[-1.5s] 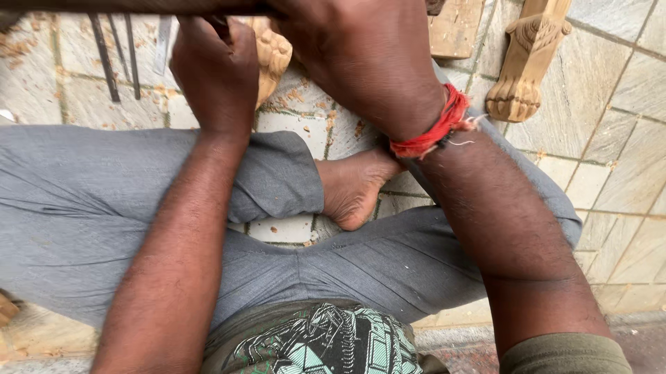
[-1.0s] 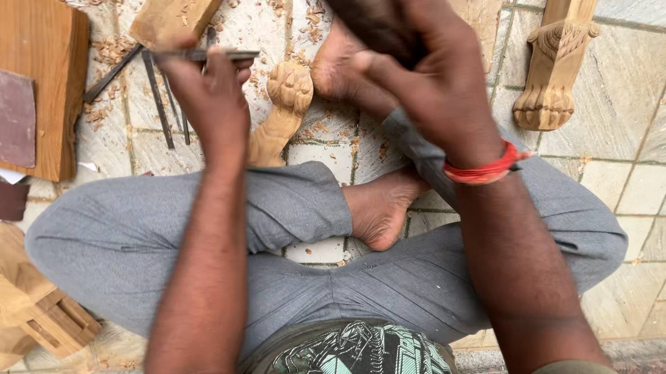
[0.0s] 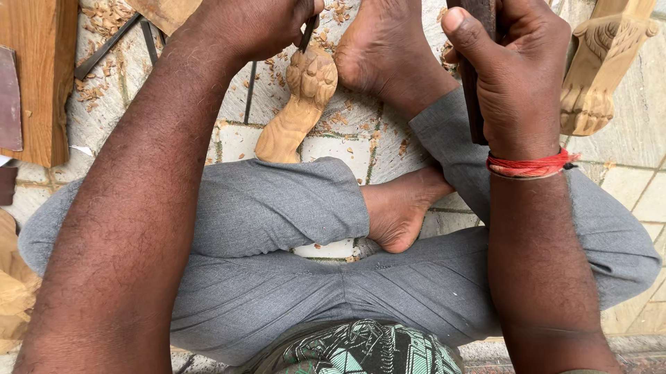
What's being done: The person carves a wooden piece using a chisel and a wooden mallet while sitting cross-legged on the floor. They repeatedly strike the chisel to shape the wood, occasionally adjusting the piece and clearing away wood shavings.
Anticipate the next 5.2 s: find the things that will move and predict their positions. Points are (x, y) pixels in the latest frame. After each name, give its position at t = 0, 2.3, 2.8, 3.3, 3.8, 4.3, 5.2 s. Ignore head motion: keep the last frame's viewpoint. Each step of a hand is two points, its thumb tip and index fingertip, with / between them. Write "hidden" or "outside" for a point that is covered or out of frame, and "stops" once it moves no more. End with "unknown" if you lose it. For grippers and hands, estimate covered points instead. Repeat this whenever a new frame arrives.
dark wooden mallet: (477, 42) hidden hidden (437, 9) (418, 34) (431, 53) (472, 85)
thin metal chisel: (309, 26) hidden hidden hidden (317, 15) (341, 34) (245, 94)
right hand: (452, 19)/(456, 11) (421, 11)/(430, 3) (415, 23)/(424, 5) (410, 34)/(428, 18) (397, 72)/(435, 4) (421, 120)/(449, 63) (462, 99)/(474, 58)

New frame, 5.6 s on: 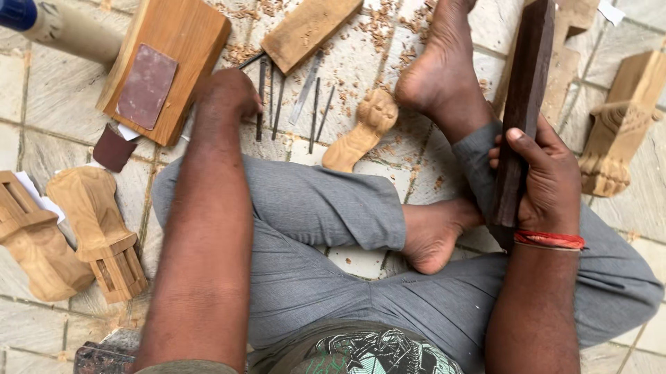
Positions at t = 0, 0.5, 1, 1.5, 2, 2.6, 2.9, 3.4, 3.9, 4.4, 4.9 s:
dark wooden mallet: (523, 112) (510, 108) (491, 104) (477, 98) (461, 60) (459, 66) (459, 72) (446, 77) (512, 79) (525, 96) (531, 93)
flat steel chisel: (305, 89) (305, 89) (305, 90) (364, 69) (370, 73) (372, 73) (372, 74) (369, 72) (336, 66) (294, 95) (292, 91)
left hand: (256, 103)/(246, 102) (302, 107)/(281, 101) (307, 111)/(295, 102) (367, 75)/(364, 65) (374, 81)/(367, 65) (372, 80)/(368, 72) (372, 83)/(366, 75) (369, 87)/(361, 70) (336, 68)/(327, 66) (281, 115)/(272, 116) (266, 101)/(244, 98)
right hand: (513, 134)/(516, 107) (500, 132)/(504, 105) (482, 127)/(488, 100) (463, 130)/(486, 92) (444, 100)/(473, 34) (448, 98)/(462, 39) (450, 108)/(468, 47) (440, 114)/(465, 61) (488, 122)/(532, 68) (519, 113)/(518, 91) (526, 113)/(523, 92)

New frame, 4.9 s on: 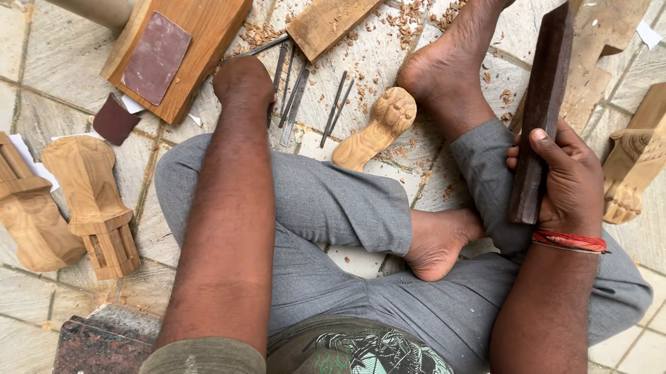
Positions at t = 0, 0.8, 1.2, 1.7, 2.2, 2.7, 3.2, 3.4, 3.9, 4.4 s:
dark wooden mallet: (541, 114) (533, 120) (528, 116) (517, 114) (487, 101) (493, 78) (496, 77) (494, 79) (516, 99) (507, 86)
dark tapered metal chisel: (265, 46) (259, 51) (269, 49) (358, 88) (391, 69) (391, 74) (391, 79) (395, 75) (383, 74) (385, 81)
left hand: (272, 94)/(249, 89) (237, 45)/(237, 46) (254, 69)/(243, 57) (351, 89)/(352, 75) (392, 76)/(389, 67) (392, 81)/(389, 73) (387, 81)/(386, 71) (391, 86)/(389, 68) (388, 75)/(379, 76) (394, 81)/(379, 79)
right hand: (535, 134)/(533, 113) (526, 136)/(527, 113) (522, 135)/(523, 112) (507, 134)/(518, 106) (472, 124)/(500, 78) (466, 98)/(491, 46) (474, 102)/(495, 58) (472, 105)/(498, 53) (488, 124)/(531, 74) (487, 103)/(503, 80)

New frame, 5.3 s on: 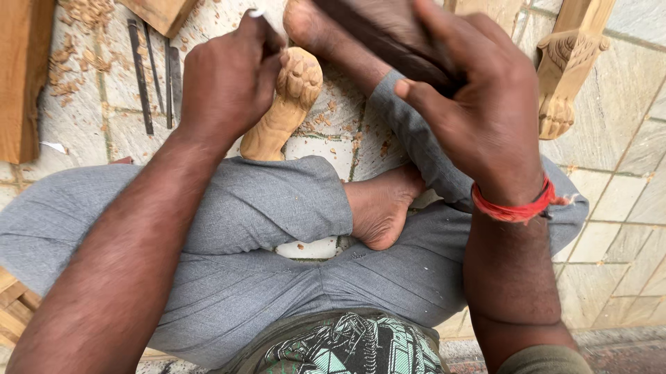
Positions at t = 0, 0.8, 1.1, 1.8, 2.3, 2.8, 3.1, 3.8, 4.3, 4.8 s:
dark wooden mallet: (385, 36) (483, 37) (479, 34) (474, 21) (455, 19) (334, 218) (325, 211) (325, 182) (327, 170) (320, 208)
dark tapered metal chisel: (267, 31) (217, 84) stops
long narrow metal chisel: (140, 77) (140, 77) (140, 77) (140, 79) (302, 108) (293, 110) (294, 110) (292, 110) (290, 91) (293, 105)
left hand: (280, 51)/(262, 37) (140, 53)/(124, 65) (135, 63)/(102, 67) (145, 78)/(116, 56) (299, 121)/(305, 114) (291, 128)/(301, 118) (292, 130)/(301, 116) (288, 131)/(303, 115) (279, 112)/(302, 105) (284, 128)/(301, 119)
right hand: (403, 88)/(428, 5) (469, 53)/(469, 51) (466, 48)/(464, 47) (455, 53)/(454, 47) (400, 141)/(433, 99) (365, 187)/(360, 161) (365, 191)/(365, 155) (367, 185)/(368, 162) (365, 184)/(372, 167) (365, 195)/(367, 171)

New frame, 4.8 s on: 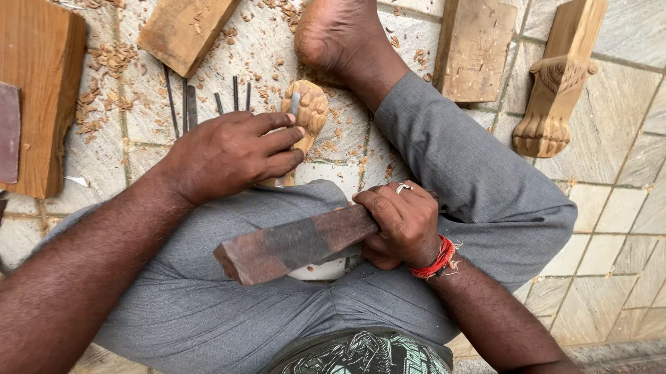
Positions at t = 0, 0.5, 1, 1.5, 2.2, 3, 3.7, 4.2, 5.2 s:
dark wooden mallet: (317, 237) (317, 200) (314, 188) (421, 99) (464, 87) (412, 57) (409, 37) stops
carved wooden lion-paw leg: (297, 127) (297, 127) (297, 127) (297, 127) (297, 127) (248, 79) (261, 115) (241, 131) (236, 133)
long narrow metal chisel: (287, 138) (286, 135) (289, 118) (156, 70) (164, 136) stops
left hand: (281, 158)/(297, 149) (275, 156)/(298, 147) (270, 147)/(299, 136) (176, 68)/(181, 53) (289, 161)/(248, 137) (260, 106)/(300, 86) (275, 136)/(302, 118) (263, 137)/(277, 111) (267, 139)/(266, 122)
right hand: (362, 218)/(362, 197) (354, 209)/(363, 192) (350, 205)/(363, 190) (386, 165)/(407, 148) (445, 107)/(444, 87) (429, 126)/(439, 92) (334, 200)/(329, 146) (325, 185)/(317, 136) (334, 167)/(323, 143)

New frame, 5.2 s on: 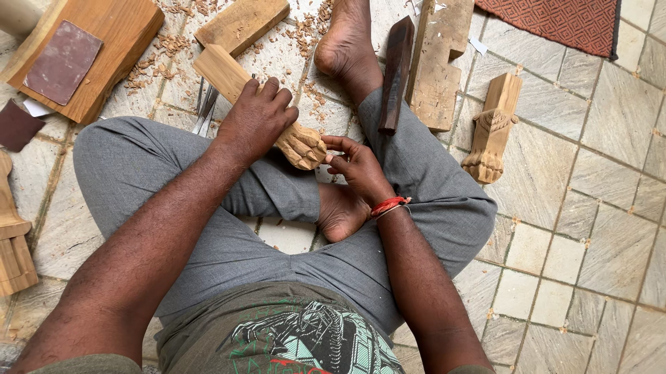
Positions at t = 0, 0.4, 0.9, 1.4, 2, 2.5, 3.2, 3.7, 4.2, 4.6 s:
dark wooden mallet: (395, 76) (395, 76) (395, 76) (395, 76) (395, 76) (395, 76) (395, 76) (406, 83) (404, 87) (406, 95)
carved wooden lion-paw leg: (260, 107) (256, 112) (272, 94) (286, 99) (288, 93) (291, 93) (306, 130) stops
thin metal chisel: (260, 91) (260, 91) (260, 91) (260, 91) (260, 91) (260, 91) (260, 91) (260, 91) (253, 74) (304, 58)
dark tapered metal chisel: (234, 98) (234, 98) (234, 98) (234, 98) (234, 98) hidden hidden hidden (261, 111) (239, 78)
left hand: (280, 122)/(283, 110) (276, 124)/(280, 112) (287, 116)/(303, 100) (292, 113)/(311, 103) (263, 120)/(279, 106) (288, 110)/(302, 99) (278, 127)/(255, 130) (246, 140)/(231, 140) (257, 106)/(253, 100) (308, 94)/(304, 86)
right hand: (327, 158)/(322, 140) (326, 157)/(324, 144) (321, 164)/(323, 153) (311, 168)/(317, 146) (299, 167)/(306, 145) (327, 150)/(333, 128) (442, 127)/(441, 119) (396, 99)/(415, 82) (389, 103)/(421, 85) (400, 111)/(411, 90)

